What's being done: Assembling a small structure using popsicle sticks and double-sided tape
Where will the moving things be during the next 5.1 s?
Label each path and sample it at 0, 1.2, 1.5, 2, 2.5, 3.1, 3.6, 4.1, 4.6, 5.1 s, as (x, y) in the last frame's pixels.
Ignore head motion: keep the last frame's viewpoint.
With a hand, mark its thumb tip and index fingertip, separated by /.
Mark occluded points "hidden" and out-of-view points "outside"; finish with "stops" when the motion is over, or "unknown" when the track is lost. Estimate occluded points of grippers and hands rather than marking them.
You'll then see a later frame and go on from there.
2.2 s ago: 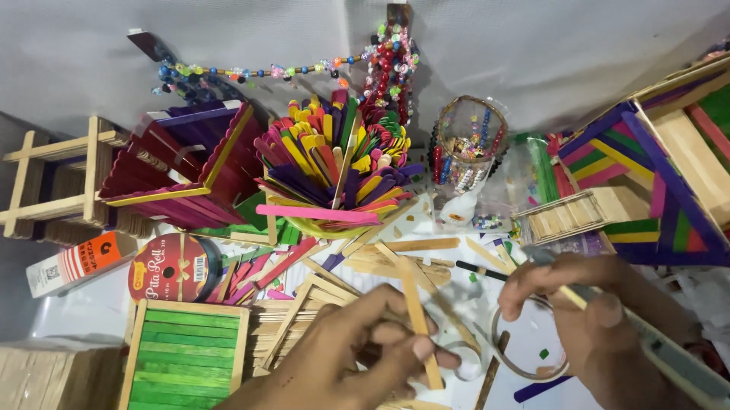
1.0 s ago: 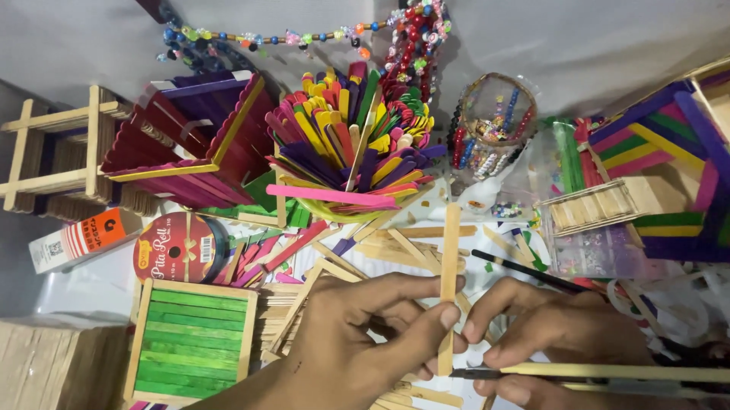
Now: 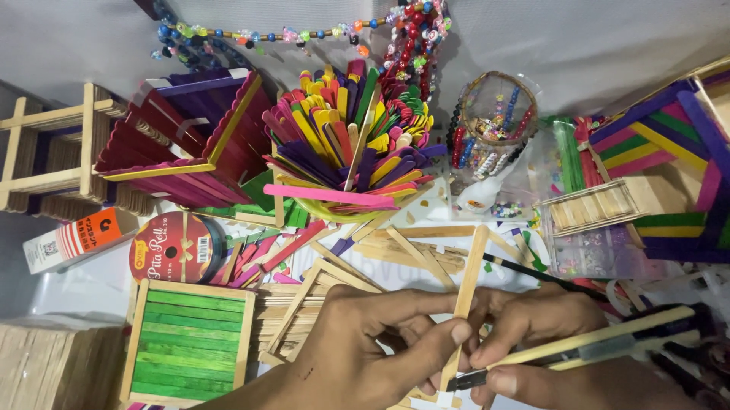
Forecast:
plain wooden popsicle stick: (464, 307) (460, 310) (461, 311) (469, 317) (413, 299) (400, 363) (451, 355) (453, 363) (425, 356) (422, 349)
yellow utility knife: (576, 347) (587, 350) (578, 346) (585, 344) (547, 365) (556, 359) (546, 360) (585, 365) (619, 344) (571, 352)
left hand: (461, 332)/(480, 306) (458, 334)/(474, 312) (459, 332)/(475, 307) (467, 338)/(487, 314) (439, 324)/(413, 316) (438, 328)/(420, 361) (463, 356)/(424, 375) (470, 359)/(436, 375) (451, 341)/(413, 358) (439, 331)/(412, 346)
right hand: (486, 378)/(485, 374) (495, 380)/(469, 372) (478, 383)/(463, 375) (509, 400)/(489, 392) (447, 401)/(489, 358) (478, 339)/(481, 335) (503, 340)/(504, 309) (536, 325)/(537, 334) (546, 292)/(524, 293) (495, 326)/(510, 302)

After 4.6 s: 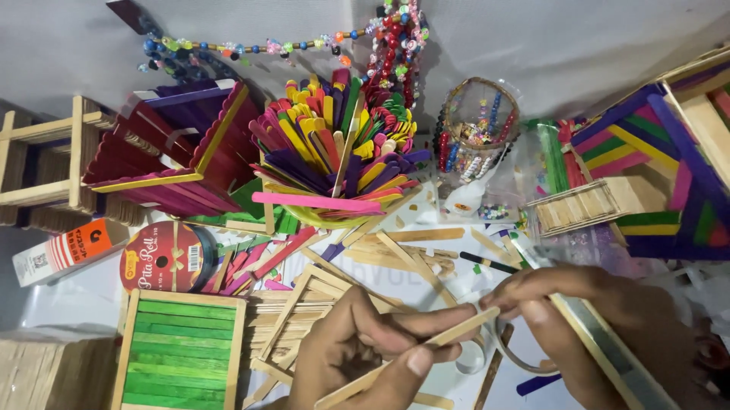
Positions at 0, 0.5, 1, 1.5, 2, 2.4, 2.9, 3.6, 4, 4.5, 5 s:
plain wooden popsicle stick: (411, 356) (410, 351) (302, 294) outside (525, 350) (526, 333) (614, 289) (593, 302) (526, 333) (595, 292) (544, 326)
yellow utility knife: (595, 339) (552, 349) (536, 339) (538, 280) stops
partial popsicle stick frame: (319, 310) (319, 310) (319, 310) (319, 310) (337, 331) (334, 350) (359, 307) (387, 355) (400, 361) (420, 317) (405, 304)
left hand: (431, 341)/(397, 359) (424, 332)/(399, 348) (343, 314)/(338, 294) outside (377, 318)/(385, 306) (392, 306)/(390, 289) (418, 249)/(406, 227) (425, 248)/(430, 264) (443, 298)/(456, 297) (440, 308)/(452, 294) (489, 405)/(492, 380)
right hand: (529, 292)/(509, 293) (483, 326)/(496, 302) (565, 322)/(518, 311) outside/(448, 356) (539, 348)/(521, 336) (532, 328)/(508, 312) (582, 264)/(610, 290) (594, 290)/(550, 274) (525, 332)/(531, 323) (595, 291)/(590, 297) (552, 323)/(552, 340)

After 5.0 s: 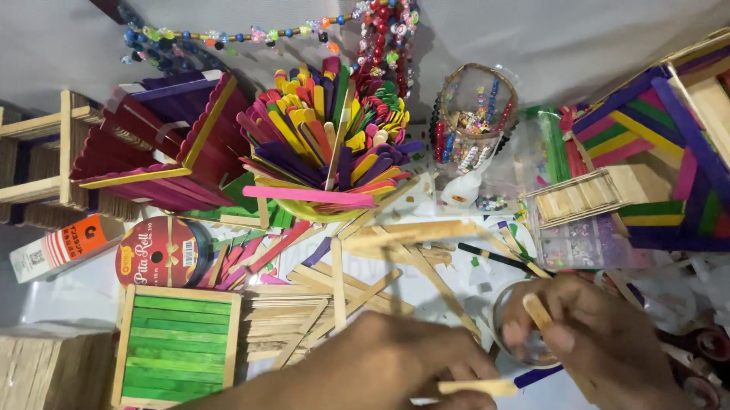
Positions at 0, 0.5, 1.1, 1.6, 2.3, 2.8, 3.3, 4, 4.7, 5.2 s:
plain wooden popsicle stick: (543, 320) (522, 287) (489, 329) (485, 324) (505, 307) (506, 309) (541, 301) (507, 311) (501, 314) (496, 333)
partial popsicle stick frame: (394, 302) (415, 337) (422, 355) (454, 350) (463, 341) (465, 340) (468, 338) (475, 343) (474, 343) (462, 348)
left hand: (482, 403)/(487, 376) outside/(477, 400) outside/(490, 399) (455, 349)/(416, 340) (465, 321)/(489, 294) (465, 313)/(507, 300) (454, 315)/(498, 283) (465, 318)/(505, 292) (470, 311)/(505, 301) (480, 321)/(475, 331)
right hand: (550, 318)/(551, 335) (530, 302)/(532, 311) (498, 337)/(510, 331) (498, 329)/(502, 323) (511, 312)/(507, 312) (510, 317)/(513, 315) (543, 315)/(552, 313) (512, 327)/(519, 321) (506, 327)/(512, 324) (500, 337)/(500, 333)

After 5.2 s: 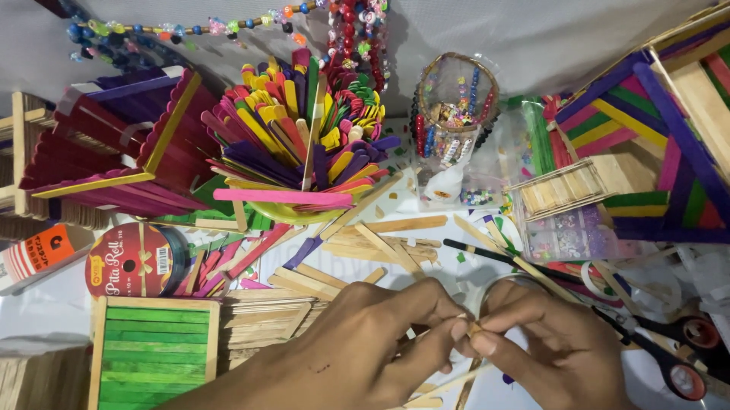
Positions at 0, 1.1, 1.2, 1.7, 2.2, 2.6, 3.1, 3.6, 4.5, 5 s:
plain wooden popsicle stick: (479, 335) (541, 293) (526, 304) (485, 314) (487, 314) (487, 315) (502, 367) (529, 333) (494, 349) (478, 336)
partial popsicle stick frame: (439, 359) (459, 309) (451, 317) (438, 346) (438, 347) (438, 347) (438, 367) (457, 338) (426, 342) (414, 328)
left hand: (459, 328)/(455, 337) (400, 277)/(392, 285) (410, 288)/(409, 273) (435, 295)/(457, 269) (436, 302)/(465, 280) (440, 304)/(466, 282) (448, 340)/(467, 330) (401, 296)/(403, 297) (368, 283)/(360, 299) (368, 278)/(384, 266)
right hand: (483, 339)/(483, 335) (541, 288)/(527, 282) (522, 301)/(510, 292) (487, 317)/(468, 308) (488, 316)/(469, 301) (488, 318)/(468, 303) (487, 324)/(477, 334) (541, 276)/(529, 284) (520, 290)/(487, 293) (511, 282)/(499, 283)

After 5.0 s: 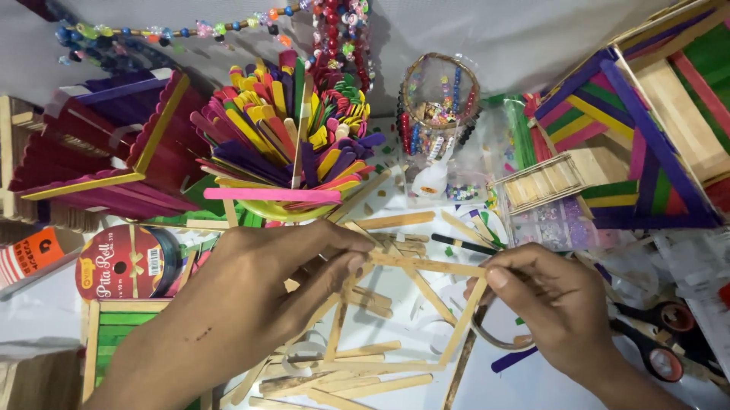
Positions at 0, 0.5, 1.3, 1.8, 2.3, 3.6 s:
plain wooden popsicle stick: (463, 321) (459, 331) (472, 338) (467, 361) (422, 388) outside
roll of white double-sided tape: (506, 311) (506, 311) (506, 311) (506, 311) (508, 310) (487, 357)
partial popsicle stick frame: (401, 315) (398, 322) (409, 344) (398, 344) (361, 370) (373, 409)
left hand: (355, 266)/(370, 255) (359, 272)/(370, 256) (358, 312)/(365, 286) (341, 286)/(362, 274) (325, 304)/(343, 313) (451, 374)/(460, 347)
right hand: (495, 271)/(485, 273) (485, 279)/(475, 282) (497, 287)/(487, 285) (513, 304)/(491, 289) (503, 287)/(476, 276) (519, 367)/(533, 361)

